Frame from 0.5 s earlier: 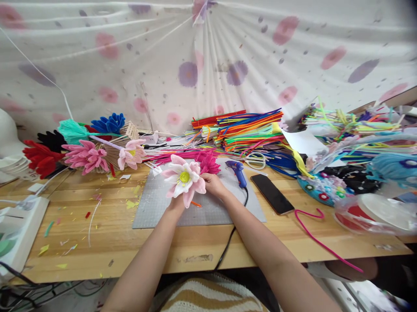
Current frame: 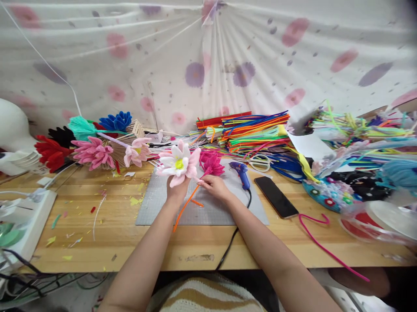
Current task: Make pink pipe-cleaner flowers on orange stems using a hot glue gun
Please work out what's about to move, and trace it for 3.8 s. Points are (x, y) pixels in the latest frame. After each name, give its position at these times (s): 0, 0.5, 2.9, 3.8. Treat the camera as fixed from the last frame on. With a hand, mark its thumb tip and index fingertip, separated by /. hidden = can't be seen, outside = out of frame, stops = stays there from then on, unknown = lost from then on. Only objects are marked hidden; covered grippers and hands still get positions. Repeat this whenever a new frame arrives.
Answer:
white and pale pink pipe-cleaner flower: (179, 164) (176, 166) (141, 111) hidden
left hand: (191, 173)/(192, 171) (190, 177)/(187, 171) (131, 106)/(128, 97) unknown
right hand: (198, 183)/(201, 187) (201, 182)/(204, 186) (212, 177)/(211, 166) (211, 179)/(209, 169)

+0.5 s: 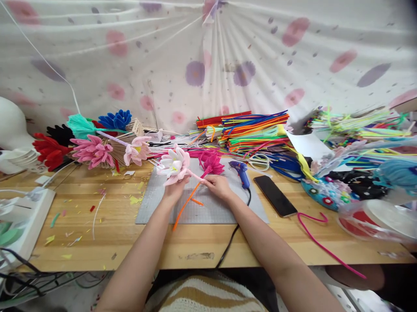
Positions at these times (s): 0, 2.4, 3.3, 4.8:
white and pale pink pipe-cleaner flower: (176, 165) (142, 109) hidden (137, 115)
left hand: (190, 176)/(187, 170) (131, 104)/(128, 95) unknown
right hand: (201, 181)/(204, 185) (212, 176)/(211, 165) (210, 178)/(209, 168) (210, 179)/(208, 169)

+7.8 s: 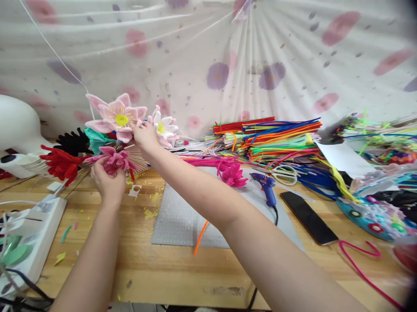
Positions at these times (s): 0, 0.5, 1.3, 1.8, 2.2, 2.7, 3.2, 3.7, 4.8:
magenta flower on orange stem: (229, 174) (229, 174) (231, 177) (215, 168) (208, 174) (204, 179) (198, 176) (208, 180) (209, 182)
magenta pipe-cleaner petal: hidden hidden hidden (232, 184) (232, 184) (232, 184) (228, 184) (229, 194) (219, 203)
left hand: (122, 166)/(108, 157) (120, 155)/(109, 143) (225, 184)/(224, 192) (215, 183)/(217, 183) (216, 187)/(216, 186) (205, 180)/(212, 179) (202, 179)/(204, 182) (199, 181)/(200, 190) (223, 202)/(223, 197)

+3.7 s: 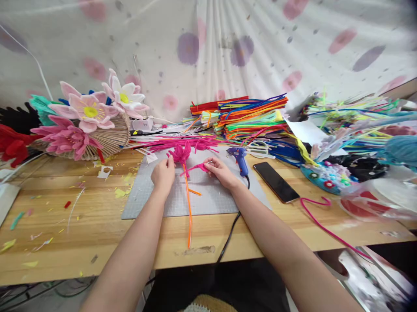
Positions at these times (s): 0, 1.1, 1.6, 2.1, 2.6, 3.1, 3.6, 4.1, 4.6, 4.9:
magenta pipe-cleaner petal: (202, 166) (192, 175) (186, 168) (178, 174) (173, 166) stops
blue hot glue gun: (239, 158) (239, 158) (239, 158) (239, 157) (213, 157) (208, 163) stops
left hand: (172, 156)/(175, 167) (195, 173)/(196, 170) (186, 169)/(185, 165) (182, 175)/(179, 172) (178, 167)/(175, 165) stops
right hand: (204, 165)/(205, 165) (203, 172)/(202, 175) (237, 172)/(237, 178) (232, 161)/(237, 163) (208, 163)/(208, 168) (201, 168)/(207, 174) stops

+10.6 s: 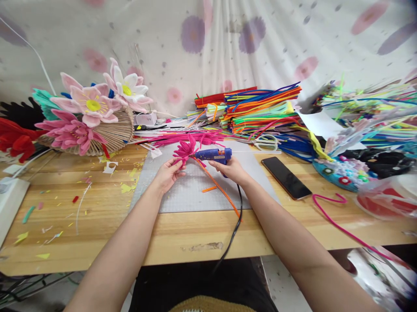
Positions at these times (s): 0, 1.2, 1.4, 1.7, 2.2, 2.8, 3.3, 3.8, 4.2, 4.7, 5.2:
magenta flower on orange stem: (186, 150) (186, 150) (186, 150) (184, 153) (186, 154) (183, 156) (181, 156) (181, 156) (180, 156) (180, 156) (177, 157)
magenta pipe-cleaner petal: (178, 160) (164, 159) (167, 160) (170, 164) (173, 157) (174, 158) (174, 158) (173, 159) (172, 159) stops
blue hot glue gun: (216, 155) (243, 152) stops
left hand: (184, 162)/(182, 159) (163, 159)/(161, 156) (164, 163)/(165, 158) (172, 166)/(173, 162) (178, 160)/(175, 156) (180, 159)/(177, 156) unknown
right hand: (208, 162)/(214, 165) (241, 168)/(253, 166) (210, 162)/(212, 166) (190, 157)/(191, 161) (193, 159)/(195, 161) (190, 162)/(189, 165) (189, 162)/(189, 166) (188, 162)/(189, 165) (186, 163)/(187, 167) (182, 164)/(185, 161) (180, 162)/(186, 160)

